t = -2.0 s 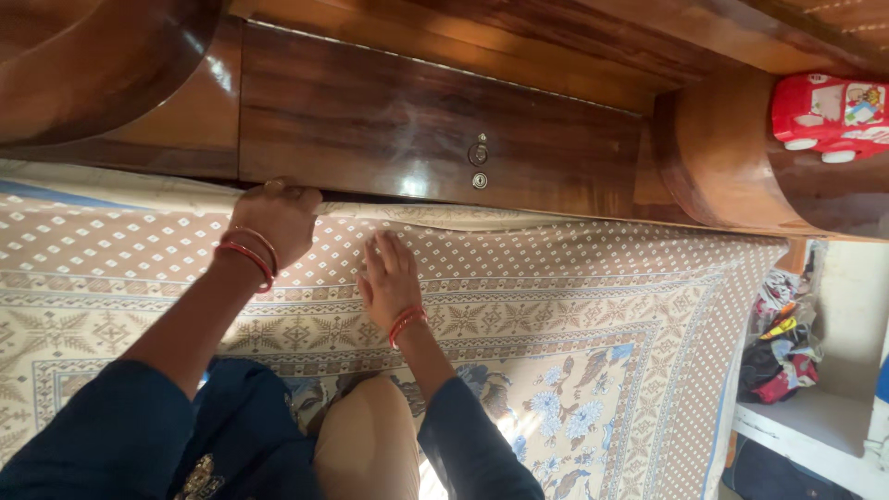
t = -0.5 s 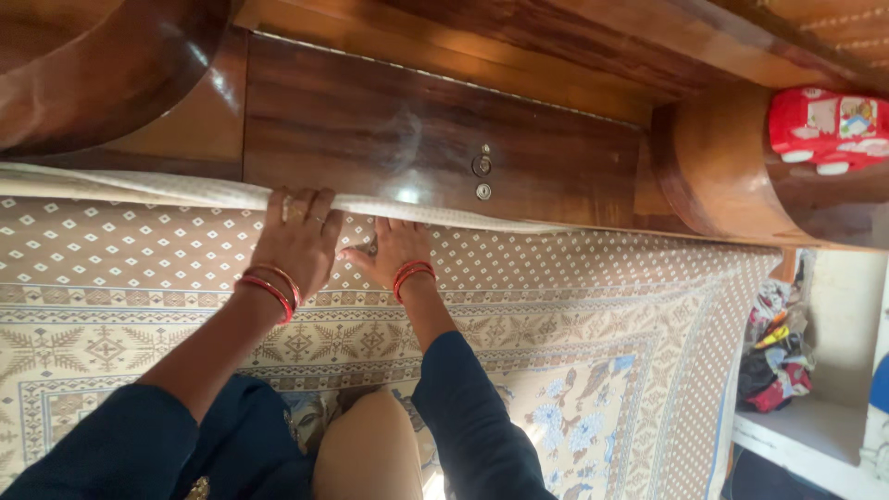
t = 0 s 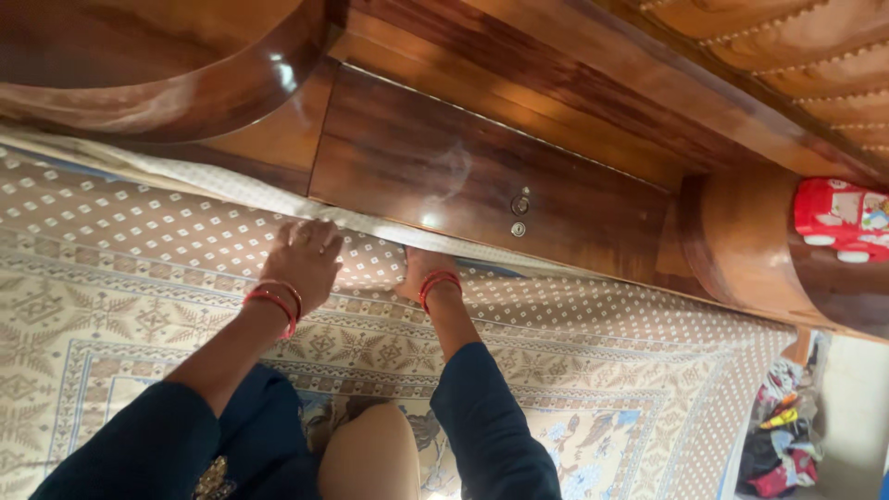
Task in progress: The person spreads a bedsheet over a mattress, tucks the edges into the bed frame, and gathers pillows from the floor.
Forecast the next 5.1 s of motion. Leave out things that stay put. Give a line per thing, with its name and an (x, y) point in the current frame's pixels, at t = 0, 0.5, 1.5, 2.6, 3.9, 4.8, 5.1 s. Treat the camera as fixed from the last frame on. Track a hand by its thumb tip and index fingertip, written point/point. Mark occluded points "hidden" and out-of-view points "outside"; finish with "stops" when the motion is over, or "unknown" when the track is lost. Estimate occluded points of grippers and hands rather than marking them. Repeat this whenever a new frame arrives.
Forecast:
beige floral bedsheet: (528, 389) (521, 405) (504, 413) (476, 438) (446, 393) (230, 307) (474, 384)
left hand: (338, 268)/(337, 232) (279, 228)/(264, 206) (267, 215)/(262, 201) (379, 276)/(351, 241) (338, 275)/(313, 229) (32, 79)/outside unknown
right hand: (398, 288)/(408, 246) (396, 357)/(404, 330) (395, 367)/(401, 341) (501, 327)/(517, 264) (487, 286)/(506, 270) (199, 199)/(164, 174) (278, 267)/(266, 241)

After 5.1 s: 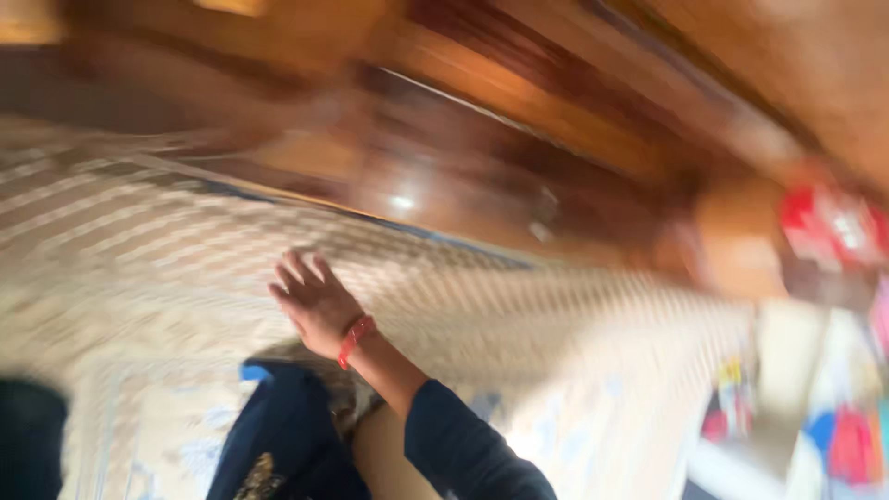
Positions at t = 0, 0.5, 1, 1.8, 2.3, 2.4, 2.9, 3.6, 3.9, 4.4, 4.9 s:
beige floral bedsheet: (472, 361) (481, 468) (481, 468) outside outside outside outside outside outside outside outside
right hand: (298, 311)/(280, 287) outside/(552, 487) outside outside outside outside outside outside outside outside outside

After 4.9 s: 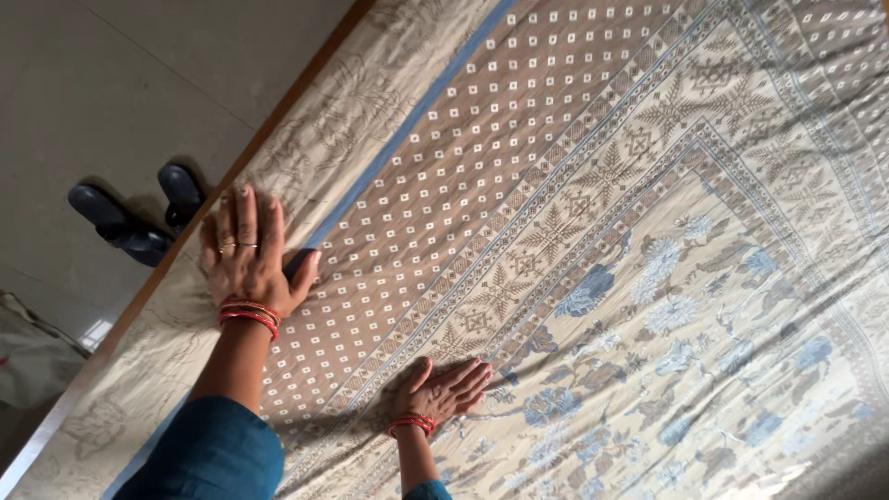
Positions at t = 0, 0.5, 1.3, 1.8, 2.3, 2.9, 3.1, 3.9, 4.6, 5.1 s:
beige floral bedsheet: (597, 319) (597, 319) (597, 319) (597, 319) (597, 319) outside (399, 499) outside stops
left hand: (314, 255)/(274, 200) (322, 244)/(281, 188) (318, 250)/(276, 195) (326, 255)/(287, 202) (336, 269)/(297, 215) (336, 299)/(317, 246) (346, 337)/(369, 297) (347, 363)/(378, 324) stops
right hand: (429, 357)/(483, 361) (433, 346)/(489, 349) (433, 353)/(485, 356) (438, 361)/(490, 363) (378, 422)/(427, 435) (348, 446)/(391, 459) (346, 444)/(389, 458) (276, 473)/(311, 494) (275, 486)/outside (274, 485)/outside

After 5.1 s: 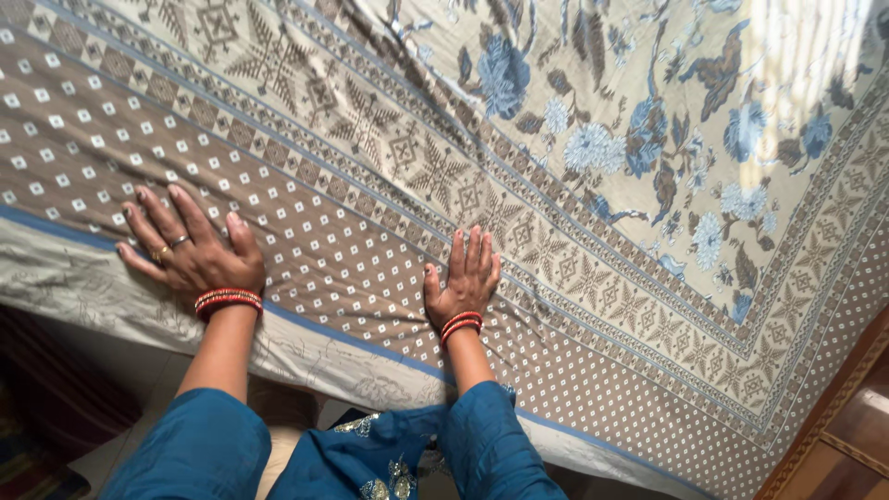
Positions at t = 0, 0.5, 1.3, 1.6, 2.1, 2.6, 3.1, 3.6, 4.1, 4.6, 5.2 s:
left hand: (233, 218)/(174, 184) (235, 213)/(178, 185) (274, 271)/(204, 216) (383, 406)/(327, 348) outside/(288, 494) outside outside outside outside outside outside
right hand: (430, 268)/(461, 231) (437, 266)/(468, 228) (496, 383)/(519, 346) (605, 480)/(624, 435) (614, 481)/(640, 431) outside/(504, 479) outside outside outside outside outside

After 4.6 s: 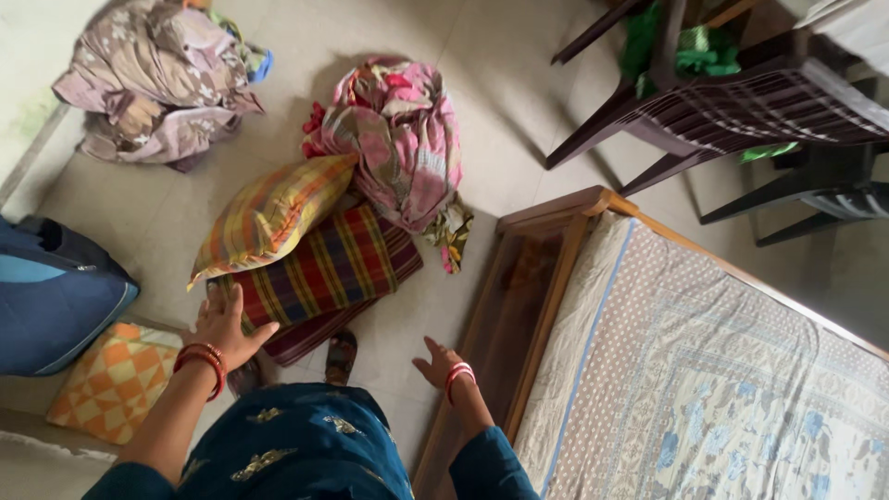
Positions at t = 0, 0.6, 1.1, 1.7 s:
red, blue and yellow checked pillow: (317, 268) (317, 268) (341, 266) (326, 273)
left hand: (274, 327)/(235, 283) (282, 255)/(259, 217) (283, 245)/(274, 233) (241, 236)/(232, 225)
right hand: (414, 361)/(428, 335) (345, 327)/(361, 319) (325, 286)/(334, 293) (316, 272)/(318, 272)

